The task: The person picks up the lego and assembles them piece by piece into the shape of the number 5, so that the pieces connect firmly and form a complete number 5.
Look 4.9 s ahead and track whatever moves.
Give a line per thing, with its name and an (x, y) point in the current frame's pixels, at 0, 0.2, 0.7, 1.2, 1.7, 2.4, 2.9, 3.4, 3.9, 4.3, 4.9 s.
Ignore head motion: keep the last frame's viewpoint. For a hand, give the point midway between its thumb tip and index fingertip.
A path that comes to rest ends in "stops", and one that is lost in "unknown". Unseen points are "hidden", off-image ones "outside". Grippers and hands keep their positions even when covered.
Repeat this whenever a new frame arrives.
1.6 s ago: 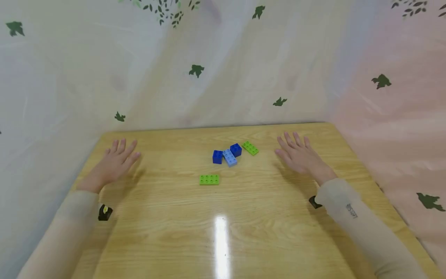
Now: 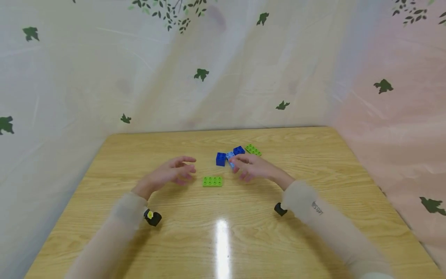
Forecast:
lime green flat lego plate: (213, 181) (213, 181) (214, 181) (218, 180) (228, 179) stops
left hand: (195, 164) (199, 169) (207, 176) (214, 178) (224, 177) stops
right hand: (232, 161) (228, 168) (224, 177) (226, 176) (235, 175) (238, 176) (240, 175) (246, 143) (241, 146) (239, 149) (243, 155)

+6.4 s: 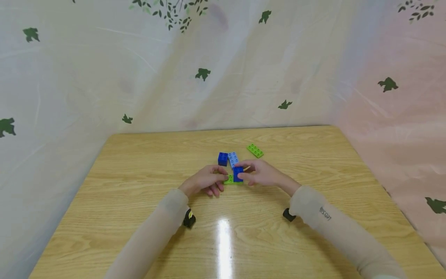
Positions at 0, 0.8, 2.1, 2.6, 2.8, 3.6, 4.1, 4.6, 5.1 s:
right hand: (237, 171) (237, 172) (238, 174) (237, 174) (237, 174) (238, 173) (239, 160) (235, 161) (234, 161)

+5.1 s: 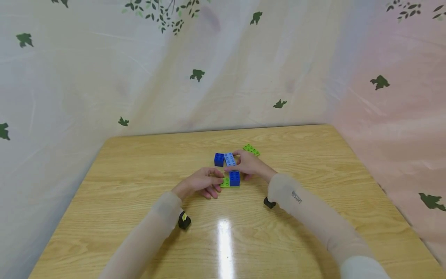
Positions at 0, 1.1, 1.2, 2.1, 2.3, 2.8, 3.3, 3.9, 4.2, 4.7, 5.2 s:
light blue flat lego plate: (230, 160) (236, 161) (237, 161) (231, 170) (228, 169) (229, 171) stops
left hand: (224, 179) (221, 177) (220, 175) (224, 168) (225, 169) (225, 171) stops
right hand: (230, 161) (240, 163) (242, 162) (237, 167) (235, 168) (236, 171) stops

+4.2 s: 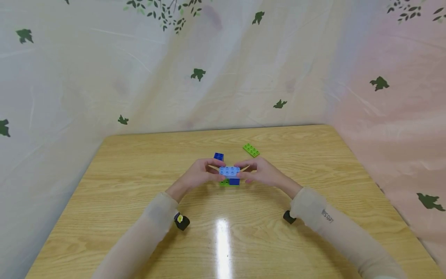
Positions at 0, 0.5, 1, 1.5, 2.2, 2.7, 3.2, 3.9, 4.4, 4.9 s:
left hand: (226, 172) (227, 173) (227, 172) (227, 173) (227, 172) (219, 153) (220, 156) (221, 161) (223, 163) (218, 159)

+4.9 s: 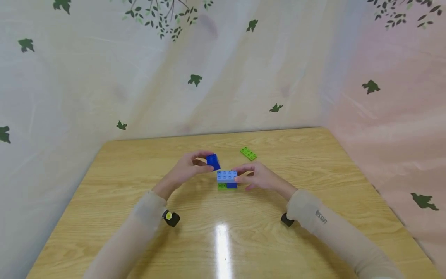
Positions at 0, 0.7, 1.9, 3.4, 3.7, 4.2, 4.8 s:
dark blue square lego brick: (213, 162) (219, 170) stops
left hand: (215, 162) (221, 170) (225, 172) (227, 175) stops

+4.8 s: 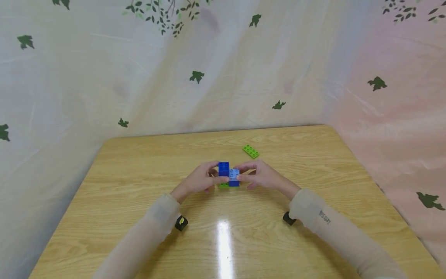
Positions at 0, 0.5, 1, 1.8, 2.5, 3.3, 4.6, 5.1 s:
lime green flat lego plate: (251, 151) (251, 151) (251, 151) (250, 151) (250, 153) (250, 154) (232, 158) (231, 164)
right hand: (237, 173) (252, 152) (254, 154) (254, 154) (253, 154) (255, 155) (239, 159) (237, 166)

